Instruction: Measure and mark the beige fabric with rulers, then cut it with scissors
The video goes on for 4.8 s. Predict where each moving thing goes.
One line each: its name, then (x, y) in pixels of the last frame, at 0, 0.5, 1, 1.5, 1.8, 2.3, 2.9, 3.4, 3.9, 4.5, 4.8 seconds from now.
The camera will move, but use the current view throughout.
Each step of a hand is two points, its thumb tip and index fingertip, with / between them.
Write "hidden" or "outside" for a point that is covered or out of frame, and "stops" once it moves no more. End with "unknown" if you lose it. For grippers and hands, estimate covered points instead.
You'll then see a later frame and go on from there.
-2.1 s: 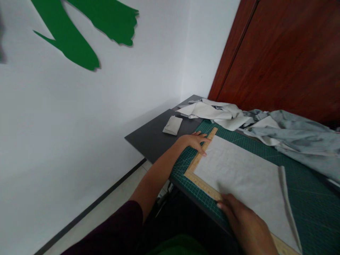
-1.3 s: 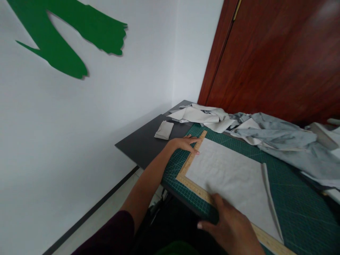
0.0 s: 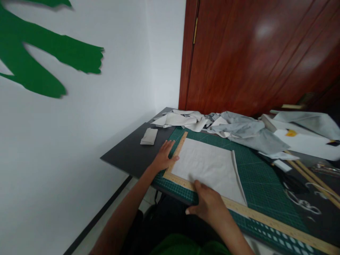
pink tailor's chalk: hidden hidden hidden hidden hidden hidden hidden (247, 187) (219, 178) hidden hidden
left hand: (178, 157)/(175, 143) (197, 215)/(195, 187) (195, 197)/(195, 187) (201, 192)/(196, 190) (199, 185)/(197, 189) (196, 190)/(208, 195) (205, 192)/(208, 193) (205, 189)/(208, 192) (205, 189)/(209, 190) (208, 194)/(208, 196) (208, 194)/(207, 195)
right hand: (191, 211)/(193, 186) (194, 207)/(193, 187) (209, 199)/(206, 189) (245, 191)/(245, 196) (227, 193)/(221, 189) (223, 201)/(224, 204) (242, 195)/(239, 198) (247, 189)/(245, 190) (217, 181)/(215, 180) (230, 208)/(234, 207) (236, 210)/(241, 210)

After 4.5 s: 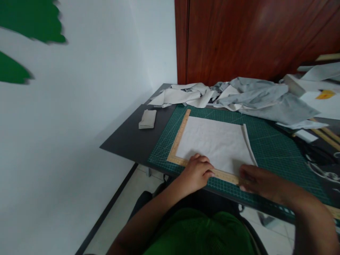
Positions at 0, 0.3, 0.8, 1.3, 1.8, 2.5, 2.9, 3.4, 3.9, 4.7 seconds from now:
pink tailor's chalk: hidden hidden hidden hidden (262, 169) (226, 164) (233, 177) (263, 191) (259, 189) (232, 180)
left hand: (215, 174)/(214, 176) (214, 174)/(214, 175) (212, 169)/(216, 170) (212, 169)/(215, 170) (210, 167)/(216, 171) (208, 165)/(214, 168) (207, 167)/(213, 172) (211, 168)/(212, 173) stops
right hand: (240, 186)/(244, 184) (245, 187)/(251, 186) (249, 187)/(251, 181) (249, 188)/(251, 181) (260, 173)/(253, 170) (223, 164)/(222, 166) (236, 177)/(231, 176) (272, 200)/(262, 193) (271, 199)/(258, 191) (246, 192)/(231, 181)

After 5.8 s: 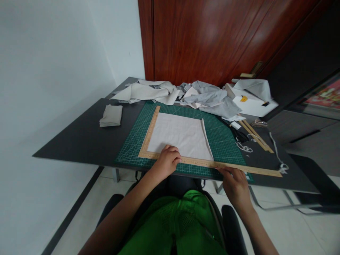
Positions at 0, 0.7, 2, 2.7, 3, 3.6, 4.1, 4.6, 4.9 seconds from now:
pink tailor's chalk: (218, 169) (209, 168) (184, 160) (185, 157) (185, 155) (179, 156) (177, 157) (170, 153) (164, 163)
left hand: (180, 159)/(181, 162) (180, 159)/(180, 163) (180, 154)/(181, 159) (183, 167)/(186, 166) (182, 160)/(178, 156) (181, 161)/(180, 157) (178, 157)/(179, 159) (172, 154)/(172, 156) (163, 163)/(165, 164)
right hand: (226, 174)/(217, 170) (219, 173)/(209, 168) (186, 159)/(186, 160) (184, 158)/(187, 158) (185, 156)/(188, 154) (181, 156)/(177, 155) (177, 163)/(180, 153) (178, 181)/(176, 162) (180, 173)/(176, 162)

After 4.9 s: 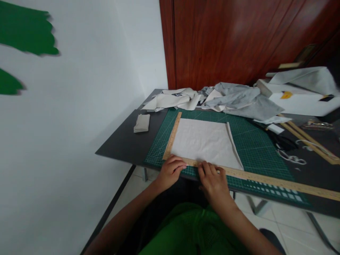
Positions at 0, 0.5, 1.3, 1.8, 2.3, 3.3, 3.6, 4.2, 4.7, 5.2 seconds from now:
pink tailor's chalk: (186, 166) (186, 166) (183, 164) (168, 162) (182, 165) (204, 160) (205, 159) (208, 159) (227, 155) (236, 158)
left hand: (185, 165)/(188, 167) (180, 168)/(187, 169) (177, 167)/(182, 168) (163, 164)/(168, 163) (177, 166)/(181, 167) (206, 160)/(206, 161) (204, 160)/(205, 161) (209, 166)/(208, 159) (210, 171)/(209, 174) (208, 166)/(210, 170)
right hand: (203, 178)/(198, 167) (204, 174)/(198, 167) (204, 174)/(198, 167) (205, 174)/(199, 168) (205, 174)/(198, 168) (198, 181)/(201, 167) (203, 166)/(204, 155) (210, 157)/(210, 160) (225, 155)/(226, 156) (236, 156)/(234, 158)

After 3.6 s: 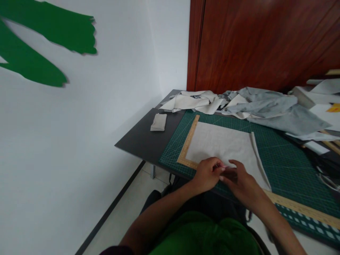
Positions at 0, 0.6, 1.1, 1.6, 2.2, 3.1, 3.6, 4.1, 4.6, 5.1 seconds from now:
pink tailor's chalk: (224, 167) (228, 168) (252, 168) (263, 173) (264, 172) (267, 174) (263, 178) (266, 180) (267, 181) (270, 183)
left hand: (223, 169)/(224, 169) (228, 176)/(227, 168) (229, 181)/(227, 184) (226, 175)/(228, 180) (226, 175)/(229, 180) stops
right hand: (221, 175)/(223, 163) (231, 167)/(230, 169) (250, 167)/(250, 169) (264, 171)/(260, 173) (263, 174)/(260, 173) (267, 173)/(266, 176) (265, 178)/(263, 180) (268, 179)/(263, 182) (270, 179)/(263, 182) (271, 180)/(268, 184)

